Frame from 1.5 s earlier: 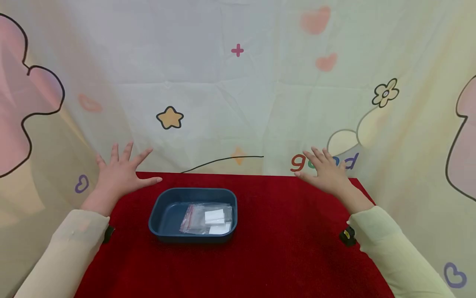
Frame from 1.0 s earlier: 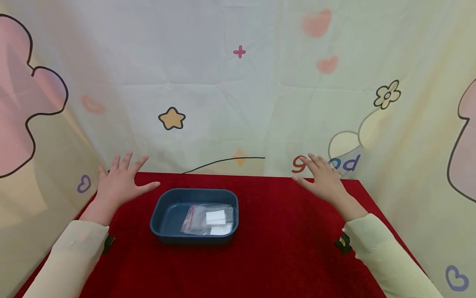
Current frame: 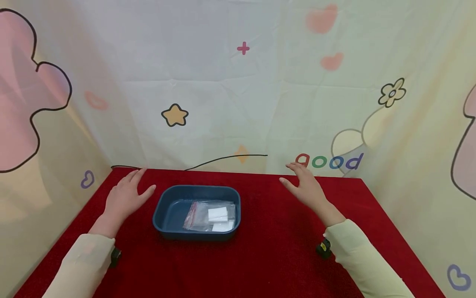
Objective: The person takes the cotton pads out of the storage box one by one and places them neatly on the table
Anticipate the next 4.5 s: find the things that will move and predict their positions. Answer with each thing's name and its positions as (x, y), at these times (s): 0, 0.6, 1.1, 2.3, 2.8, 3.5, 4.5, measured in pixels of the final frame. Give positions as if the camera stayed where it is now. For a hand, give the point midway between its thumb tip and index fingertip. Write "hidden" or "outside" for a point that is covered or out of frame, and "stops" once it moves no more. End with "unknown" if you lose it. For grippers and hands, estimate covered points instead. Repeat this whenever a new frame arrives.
left hand: (158, 178) (159, 186) (159, 192) (165, 194) (166, 195) stops
right hand: (284, 171) (271, 174) (261, 180) (235, 186) (228, 188) (220, 190) (218, 194)

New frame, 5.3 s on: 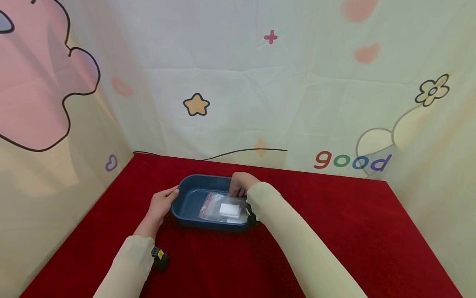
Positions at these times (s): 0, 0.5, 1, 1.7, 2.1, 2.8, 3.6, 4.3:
clear zip bag with cotton pad: (225, 208) (224, 209) (222, 210) (222, 210) (222, 207) (220, 203) (221, 192) (222, 185)
right hand: (232, 193) (232, 193) (230, 194) (228, 196) (230, 194) (228, 187) (227, 177) (228, 174)

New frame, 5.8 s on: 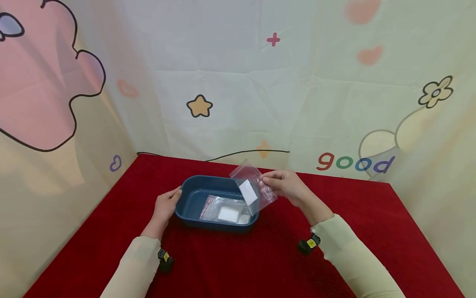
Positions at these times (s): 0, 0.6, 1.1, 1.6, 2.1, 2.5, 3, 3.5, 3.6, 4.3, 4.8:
clear zip bag with cotton pad: (254, 187) (268, 189) (281, 197) (284, 206) (285, 212) (287, 216) stops
right hand: (262, 178) (275, 180) (286, 187) (286, 197) (288, 205) (294, 210) (295, 214) stops

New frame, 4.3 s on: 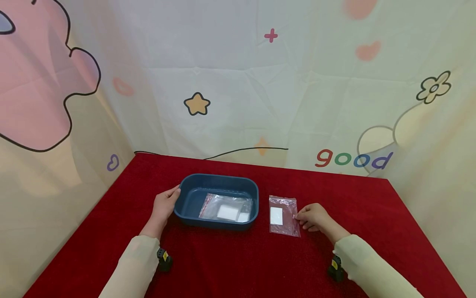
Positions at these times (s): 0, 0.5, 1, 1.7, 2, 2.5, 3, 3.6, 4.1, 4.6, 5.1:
right hand: (295, 214) (295, 215) (295, 213) (295, 200) (292, 195) (287, 181) (280, 172) (266, 170) (253, 170) (240, 174) (233, 179)

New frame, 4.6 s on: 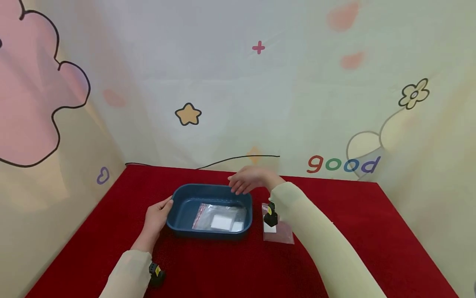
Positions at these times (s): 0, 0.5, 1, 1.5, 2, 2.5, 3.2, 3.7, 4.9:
clear zip bag with cotton pad: (217, 219) (217, 219) (217, 219) (217, 219) (217, 218) (217, 218) (217, 214) (217, 210) (218, 197)
right hand: (232, 182) (225, 187) (220, 196) (219, 200) (222, 205) (223, 205) (224, 201) (223, 197) (224, 185)

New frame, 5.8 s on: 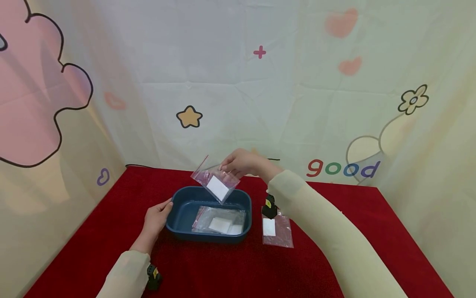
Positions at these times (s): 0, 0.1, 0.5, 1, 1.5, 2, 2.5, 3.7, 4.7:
clear zip bag with cotton pad: (216, 180) (216, 179) (221, 179) (235, 184) (255, 192) (272, 201) (288, 214) (305, 226) (305, 228)
right hand: (225, 170) (225, 169) (231, 171) (245, 176) (262, 186) (278, 195) (291, 209) (311, 220) (311, 221)

